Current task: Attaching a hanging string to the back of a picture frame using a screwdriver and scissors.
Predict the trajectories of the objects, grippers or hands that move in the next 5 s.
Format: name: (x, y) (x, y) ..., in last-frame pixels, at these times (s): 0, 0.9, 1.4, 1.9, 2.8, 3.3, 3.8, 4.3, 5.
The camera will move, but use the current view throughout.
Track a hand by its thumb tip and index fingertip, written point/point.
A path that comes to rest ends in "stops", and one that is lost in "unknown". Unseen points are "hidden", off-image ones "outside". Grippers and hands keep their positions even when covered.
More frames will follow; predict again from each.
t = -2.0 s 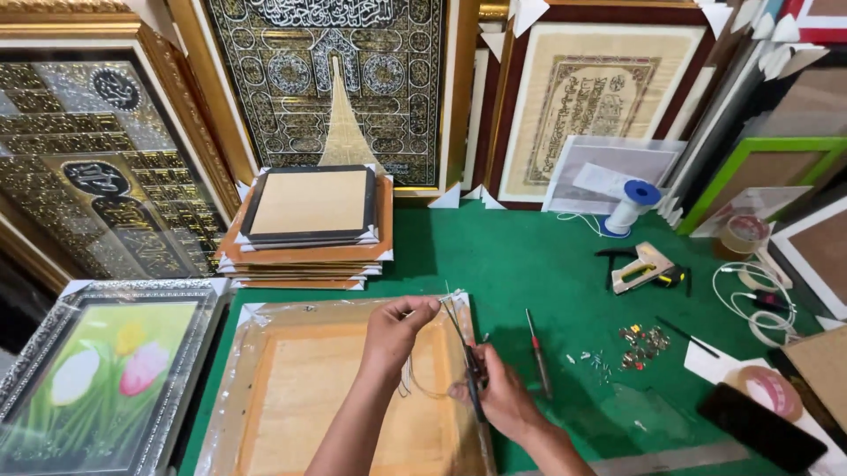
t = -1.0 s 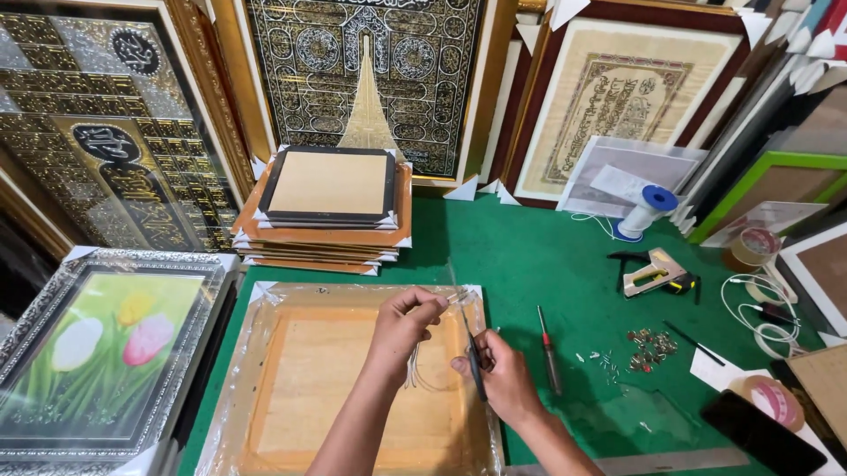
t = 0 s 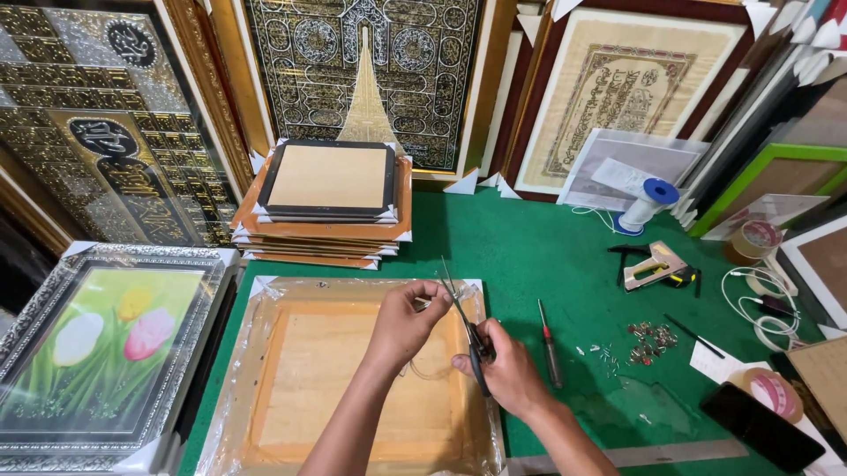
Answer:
white hanging string: (421, 352) (422, 353) (423, 352) (423, 357) (422, 359) (420, 359) (419, 358) (419, 357) (439, 340)
left hand: (449, 295)/(449, 304) (452, 299)/(451, 303) (454, 299)/(453, 302) (452, 301)/(443, 316) (448, 303)/(437, 316) (450, 303)/(441, 316) (448, 303)/(441, 313) (446, 296)/(439, 310) (455, 297)/(435, 289)
right hand: (453, 360)/(474, 349) (455, 357)/(475, 352) (456, 358)/(477, 352) (456, 363)/(485, 354) (455, 369)/(487, 359) (455, 368)/(489, 361) (455, 370)/(489, 364) (448, 366)/(480, 351) (448, 356)/(480, 350)

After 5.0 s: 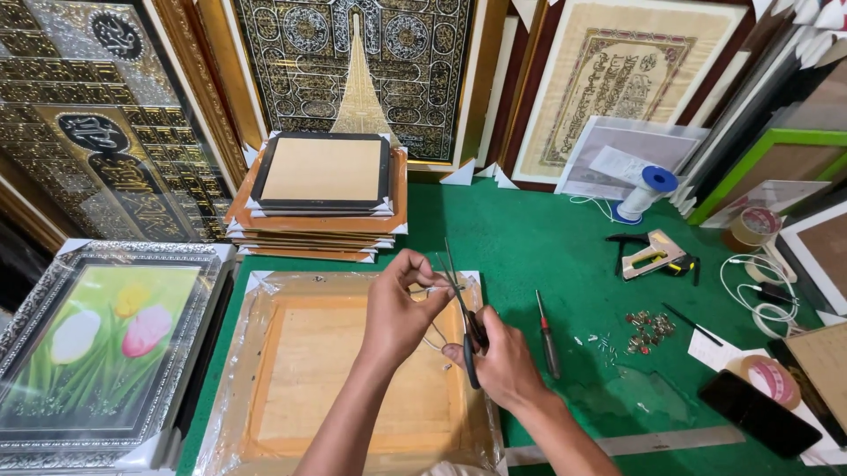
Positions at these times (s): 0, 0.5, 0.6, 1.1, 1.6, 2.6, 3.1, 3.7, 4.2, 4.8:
black-handled scissors: (466, 317) (467, 319) (469, 319) (469, 315) (467, 315) (466, 317) (465, 316) (468, 312) (506, 330) (513, 333)
white hanging string: (434, 333) (440, 330) (443, 329) (433, 290) (434, 287) (430, 285) (431, 286) (439, 315) (433, 333) (421, 341)
left hand: (450, 289)/(429, 281) (442, 289)/(422, 276) (441, 288)/(419, 280) (441, 280)/(423, 287) (442, 277)/(430, 287) (438, 277)/(418, 286) (440, 279)/(419, 285) (448, 280)/(415, 276) (445, 288)/(444, 279) (422, 299)/(425, 289)
right hand: (444, 349)/(477, 342) (444, 350)/(480, 345) (445, 346)/(482, 347) (445, 344)/(486, 345) (444, 343)/(485, 341) (442, 348)/(480, 340) (441, 348)/(479, 338) (450, 337)/(488, 342) (520, 353)/(529, 344) (425, 297)/(413, 291)

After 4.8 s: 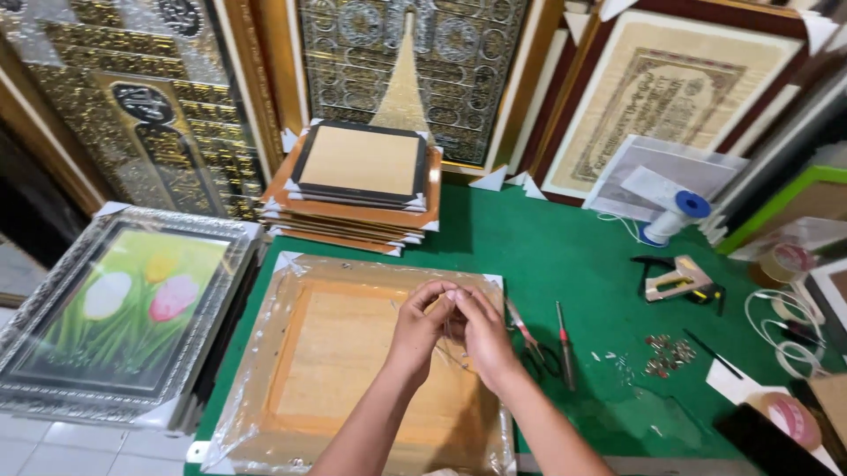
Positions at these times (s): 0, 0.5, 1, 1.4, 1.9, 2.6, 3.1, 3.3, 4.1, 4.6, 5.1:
white hanging string: (450, 337) (385, 353) (360, 309) (358, 307) (357, 308) (353, 308) (353, 310) (353, 309) (361, 316) stops
left hand: (456, 296)/(459, 287) (307, 294)/(313, 288) (274, 230)/(303, 248) (273, 214)/(304, 242) (268, 207)/(301, 242) (262, 214)/(299, 245) (263, 211)/(301, 245) (266, 211)/(303, 244) (332, 264)/(332, 257) (330, 264)/(332, 258) (326, 261)/(330, 257)
right hand: (458, 294)/(447, 287) (370, 285)/(369, 288) (351, 242)/(353, 245) (352, 247)/(351, 250) (352, 248)/(350, 252) (351, 247)/(349, 250) (350, 248)/(348, 251) (350, 248)/(347, 251) (344, 257)/(342, 259) (339, 260)/(339, 261) (340, 263)/(339, 260)

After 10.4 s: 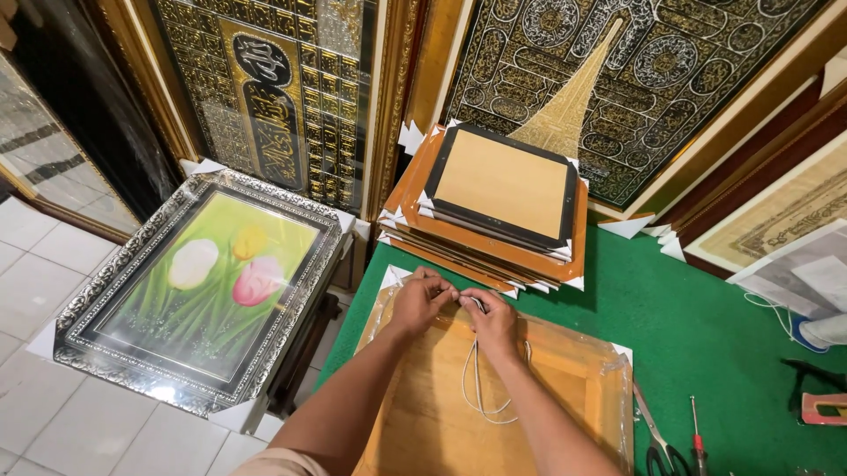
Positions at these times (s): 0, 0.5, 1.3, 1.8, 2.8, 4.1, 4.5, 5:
white hanging string: (479, 376) (479, 376) (480, 377) (480, 378) (479, 377) (479, 376) (482, 329) (480, 350)
left hand: (455, 293)/(454, 293) (447, 299)/(447, 294) (457, 298)/(454, 297) (456, 296)/(441, 291) (445, 287)/(431, 280) (453, 299)/(442, 282) (427, 289)/(420, 278) (450, 351)/(437, 344)
right hand: (463, 302)/(462, 294) (472, 301)/(469, 296) (468, 302)/(466, 297) (470, 303)/(468, 297) (466, 302)/(465, 296) (461, 303)/(461, 293) (475, 321)/(475, 304) (503, 383)/(492, 370)

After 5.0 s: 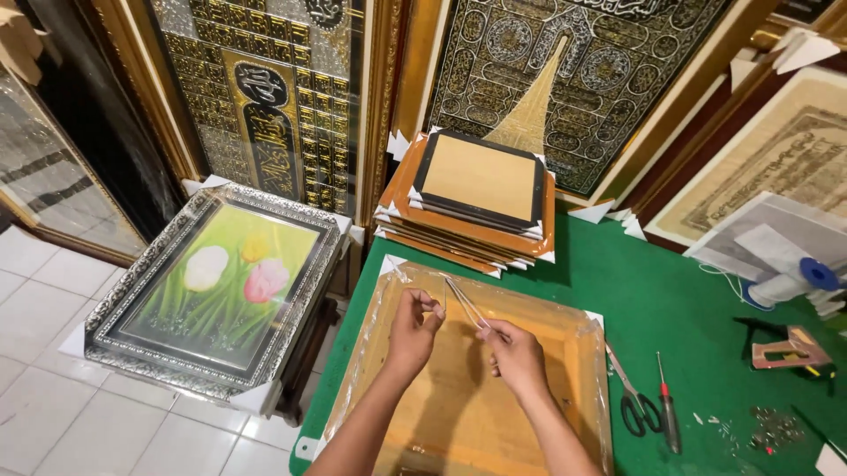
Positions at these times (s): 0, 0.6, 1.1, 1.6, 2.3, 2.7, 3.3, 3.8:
white hanging string: (466, 307) (448, 315) (434, 338) (457, 412) (445, 402) (446, 388) (448, 390) (448, 399)
left hand: (440, 311)/(429, 305) (443, 329)/(432, 325) (466, 473)/(443, 390) outside/(452, 414) outside/(397, 454) (401, 467)/(399, 449) (400, 460)/(394, 448) outside/(395, 465)
right hand: (486, 331)/(477, 324) (454, 336)/(443, 318) (430, 390)/(418, 381) outside outside outside outside outside

